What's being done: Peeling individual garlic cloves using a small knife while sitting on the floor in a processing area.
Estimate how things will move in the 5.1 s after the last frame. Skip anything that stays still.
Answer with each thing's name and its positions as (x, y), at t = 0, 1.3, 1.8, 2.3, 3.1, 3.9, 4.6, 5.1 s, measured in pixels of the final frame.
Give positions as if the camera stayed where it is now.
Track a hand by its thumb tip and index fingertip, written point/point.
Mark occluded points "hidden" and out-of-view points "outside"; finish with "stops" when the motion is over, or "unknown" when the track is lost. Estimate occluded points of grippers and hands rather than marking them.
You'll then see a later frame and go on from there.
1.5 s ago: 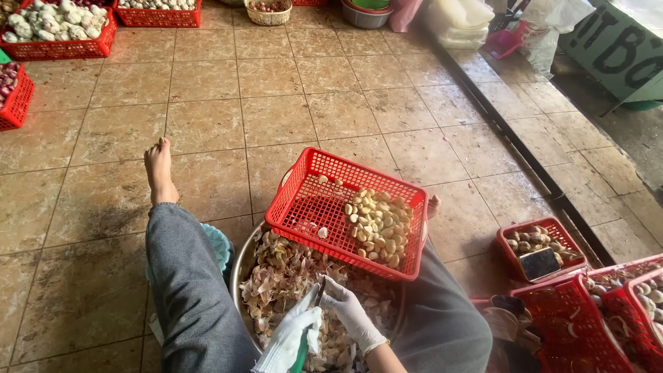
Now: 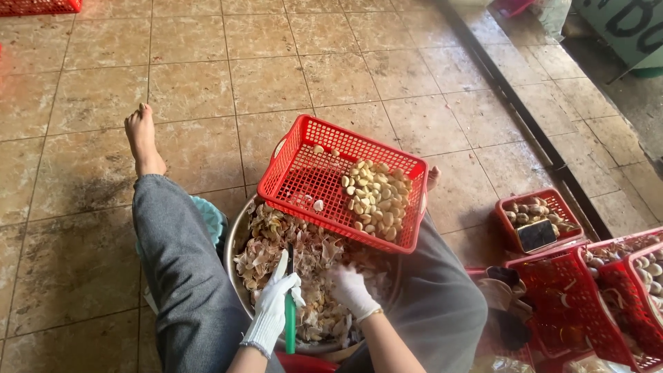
green-handled knife: (290, 298) (313, 305) (312, 301) (305, 305) (311, 297) (308, 302) (310, 302) (295, 294)
left hand: (143, 103)/(152, 124) (149, 110)/(161, 128) stops
right hand: (338, 285)/(321, 275) (335, 266)/(326, 265) (328, 272)/(323, 269) (324, 273)/(317, 261) (326, 269)/(320, 265) stops

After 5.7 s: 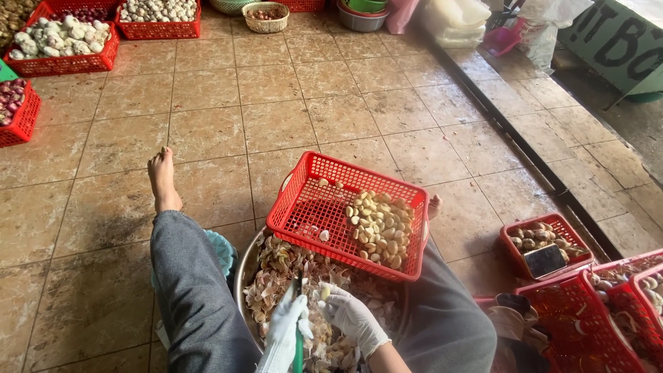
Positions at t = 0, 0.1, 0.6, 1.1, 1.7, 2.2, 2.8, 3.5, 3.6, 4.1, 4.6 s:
green-handled knife: (299, 321) (294, 324) (297, 329) (300, 332) (319, 330) (315, 332) (312, 334) (314, 333) (310, 333) (298, 329) (316, 326)
garlic clove: hidden hidden hidden (334, 303) (337, 296) (333, 299) (327, 295) (329, 294) (326, 296) (321, 297) (330, 294)
right hand: (328, 296)/(322, 284) (332, 291)/(325, 280) (336, 318)/(335, 319) (321, 315)/(327, 312) (332, 293)/(330, 294) (333, 292)/(331, 292) (330, 291)/(327, 291) (332, 290)/(327, 290) (330, 289)/(326, 288) (329, 296)/(324, 290) (330, 294)/(324, 290)

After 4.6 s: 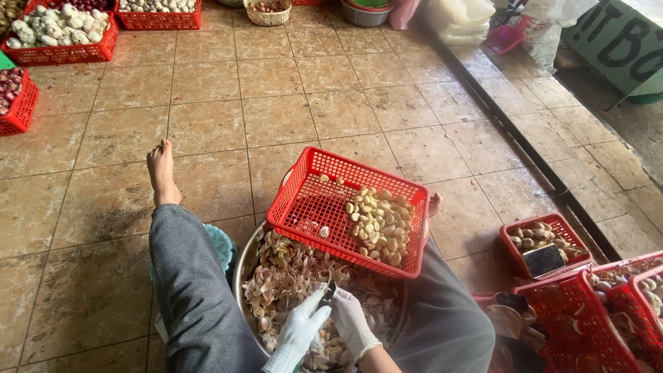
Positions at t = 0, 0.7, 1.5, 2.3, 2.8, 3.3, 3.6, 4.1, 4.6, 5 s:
green-handled knife: (314, 321) (310, 327) (303, 329) (302, 331) (301, 326) (313, 320) (306, 328) (314, 326) (313, 324) (311, 317)
right hand: (329, 290)/(323, 285) (327, 291)/(330, 288) (352, 271)/(341, 274) (335, 297)/(337, 295) (336, 280)/(326, 279) (332, 287)/(325, 291) (323, 299)/(319, 295) (329, 290)/(320, 286) stops

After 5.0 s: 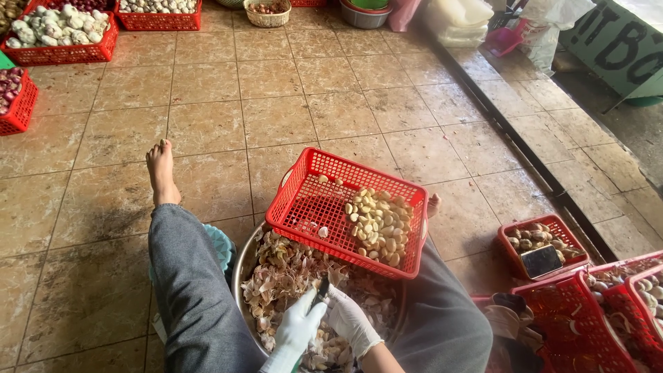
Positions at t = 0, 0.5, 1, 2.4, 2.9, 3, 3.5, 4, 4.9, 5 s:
green-handled knife: (310, 318) (311, 320) (302, 326) (299, 327) (310, 330) (310, 331) (315, 324) (306, 330) (305, 324) (306, 324)
garlic clove: hidden hidden hidden hidden (331, 286) (330, 285) (331, 288) (320, 297) (319, 290) (319, 290)
right hand: (327, 288)/(319, 286) (326, 290)/(319, 289) (322, 300)/(322, 278) (328, 307)/(323, 294) (331, 292)/(333, 284) (330, 290)/(332, 285) (333, 292)/(328, 287) (324, 300)/(318, 292) (327, 295)/(320, 280) (326, 293)/(318, 282)

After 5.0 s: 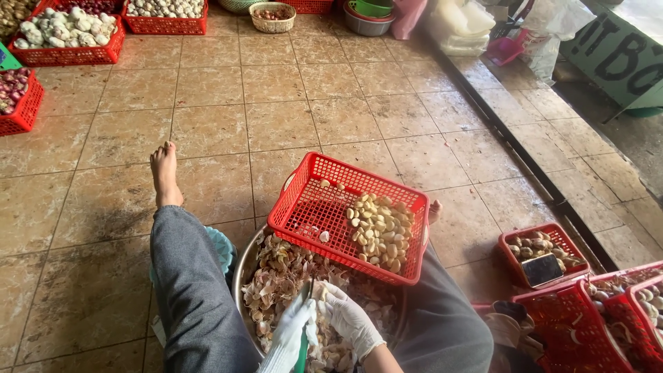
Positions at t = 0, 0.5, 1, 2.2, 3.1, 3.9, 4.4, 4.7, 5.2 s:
green-handled knife: (306, 324) (313, 324) (305, 327) (295, 331) (295, 330) (301, 331) (301, 329) (312, 332) (316, 334)
right hand: (326, 294)/(318, 283) (327, 290)/(323, 283) (326, 294)/(320, 282) (349, 276)/(333, 273) (342, 305)/(345, 310) (345, 309)/(347, 307) (335, 306)/(336, 296) (332, 301)/(326, 288) (336, 289)/(323, 291)

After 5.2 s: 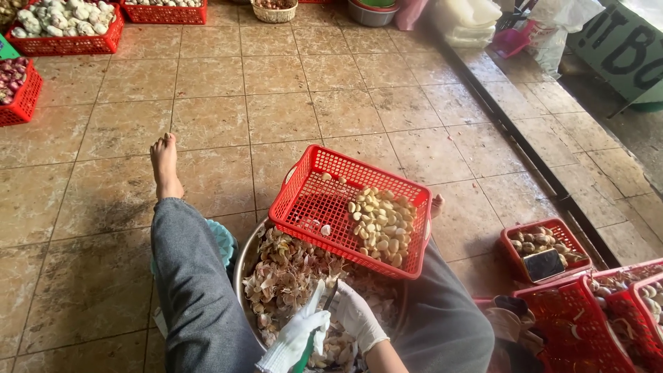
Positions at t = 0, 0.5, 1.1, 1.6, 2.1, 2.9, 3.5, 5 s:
green-handled knife: (316, 326) (315, 312) (307, 321) (312, 322) (313, 316) (307, 321) (294, 319) (309, 325)
garlic clove: (335, 285) (333, 295) (327, 292) (331, 282) (336, 290) (333, 287) (355, 233) (355, 233)
right hand: (337, 281)/(323, 284) (326, 293)/(317, 295) (323, 288)/(316, 293) (329, 285)/(320, 276) (332, 284)/(324, 286) (329, 285)/(321, 280) (349, 266)/(337, 258) (332, 287)/(333, 280)

